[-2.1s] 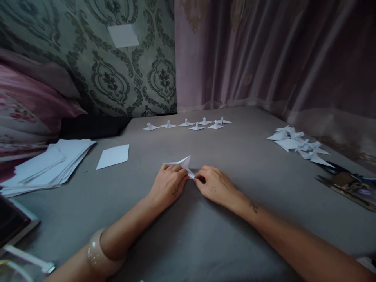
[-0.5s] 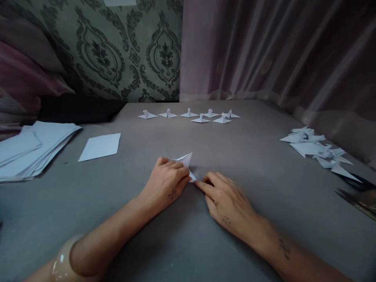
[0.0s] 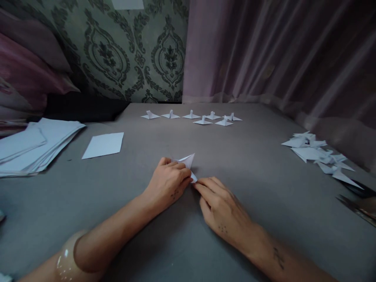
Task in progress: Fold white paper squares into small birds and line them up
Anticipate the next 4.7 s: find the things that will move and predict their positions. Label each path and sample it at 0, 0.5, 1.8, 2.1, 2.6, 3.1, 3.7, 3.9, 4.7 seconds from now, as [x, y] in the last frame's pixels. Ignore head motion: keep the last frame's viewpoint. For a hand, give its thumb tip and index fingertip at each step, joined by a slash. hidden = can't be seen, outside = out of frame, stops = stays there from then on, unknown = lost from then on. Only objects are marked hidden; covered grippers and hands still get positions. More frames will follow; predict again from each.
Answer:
partly folded white paper bird: [188, 166] [185, 167] [183, 166] [184, 168] [201, 163] [199, 169] [197, 169] [196, 168] [192, 168]
left hand: [192, 178]/[187, 182] [181, 177]/[179, 179] [178, 170]/[174, 174] [177, 171]/[176, 175] [188, 172]/[189, 171] [185, 180]/[185, 182] [184, 182]/[184, 184] [183, 179]/[184, 183] [182, 177]/[183, 181]
right hand: [207, 194]/[192, 192] [195, 198]/[190, 187] [183, 194]/[182, 175] [186, 199]/[186, 181] [203, 183]/[207, 174] [203, 185]/[199, 185] [198, 184]/[196, 187] [196, 181]/[197, 186] [197, 176]/[199, 183]

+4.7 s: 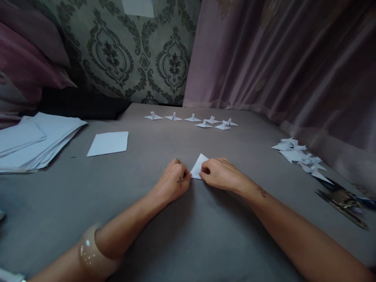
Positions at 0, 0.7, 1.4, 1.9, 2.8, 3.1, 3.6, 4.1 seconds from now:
partly folded white paper bird: [199, 166] [197, 167] [203, 170] [209, 168] [203, 167] [201, 168] [200, 167] [198, 166]
left hand: [189, 175]/[189, 178] [187, 174]/[185, 173] [195, 182]/[201, 184] [196, 184]/[204, 183] [187, 177]/[192, 176] [190, 175]/[191, 177] [189, 175]/[191, 176] [184, 164]/[186, 166]
right hand: [204, 173]/[206, 180] [204, 174]/[203, 177] [205, 167]/[204, 169] [217, 182]/[209, 180] [209, 192]/[204, 182] [210, 192]/[199, 185] [201, 193]/[197, 188] [199, 192]/[190, 183]

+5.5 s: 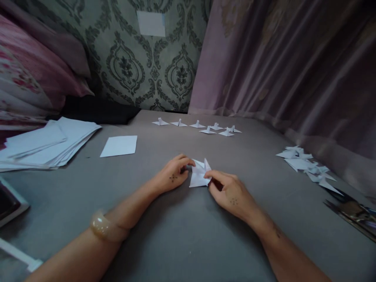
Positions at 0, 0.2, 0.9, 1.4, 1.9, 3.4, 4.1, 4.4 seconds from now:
partly folded white paper bird: [200, 173] [202, 170] [197, 159] [191, 164] [190, 166] [192, 164] stops
left hand: [185, 172]/[195, 168] [184, 170]/[196, 166] [188, 168]/[192, 168] [194, 177]/[195, 180] [194, 182]/[195, 186] [197, 174]/[195, 180] stops
right hand: [213, 182]/[205, 179] [217, 178]/[208, 175] [224, 170]/[215, 156] [215, 179]/[206, 175] [208, 185]/[202, 186] [214, 191]/[201, 185] [216, 193]/[204, 186] [217, 190]/[207, 188]

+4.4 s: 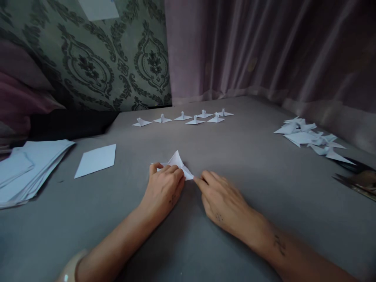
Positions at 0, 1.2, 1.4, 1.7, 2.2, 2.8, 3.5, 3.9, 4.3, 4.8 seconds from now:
partly folded white paper bird: [177, 165] [177, 168] [176, 167] [175, 167] [175, 167] [198, 164] [201, 168] [198, 167] [196, 167] [194, 168]
left hand: [183, 176]/[181, 183] [170, 177]/[171, 181] [169, 174]/[170, 177] [167, 173]/[169, 175] [167, 174]/[171, 175] [177, 176]/[186, 167] [190, 185]/[189, 186] [187, 180]/[187, 182] [186, 179]/[187, 182] [185, 178]/[185, 181]
right hand: [206, 190]/[196, 189] [197, 194]/[182, 186] [196, 193]/[181, 183] [191, 193]/[179, 182] [182, 194]/[179, 185] [201, 180]/[199, 185] [203, 185]/[202, 190] [200, 178]/[202, 186] [201, 176]/[202, 181] [201, 178]/[200, 179]

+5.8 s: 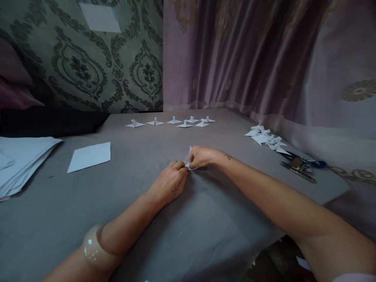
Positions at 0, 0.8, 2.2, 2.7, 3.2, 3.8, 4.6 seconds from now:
left hand: [187, 173]/[191, 174] [190, 174]/[195, 169] [188, 174]/[192, 173] [183, 166]/[182, 167] [181, 166]/[182, 168] [173, 159]/[174, 161] [180, 171]/[181, 172]
right hand: [194, 167]/[192, 168] [199, 162]/[194, 163] [202, 175]/[194, 172] [200, 176]/[193, 172] [193, 178]/[188, 169] [189, 181]/[182, 169] [195, 177]/[187, 170]

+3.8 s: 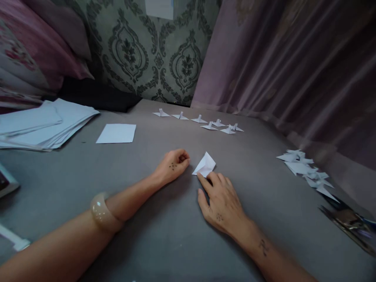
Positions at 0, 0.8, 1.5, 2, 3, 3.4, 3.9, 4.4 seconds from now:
partly folded white paper bird: [204, 164] [206, 169] [210, 167] [208, 166] [211, 165] [212, 164] [217, 150] [210, 141]
left hand: [189, 160]/[190, 162] [194, 175]/[194, 177] [195, 178]/[196, 177] [189, 175]/[188, 176] [203, 167]/[203, 170] [206, 168]/[206, 169] [208, 151]/[208, 156] [200, 146]/[197, 149]
right hand: [200, 190]/[196, 174] [208, 188]/[200, 177] [210, 191]/[201, 178] [207, 191]/[199, 176] [214, 189]/[207, 179] [216, 189]/[207, 179] [243, 154]/[232, 150] [230, 146]/[217, 144]

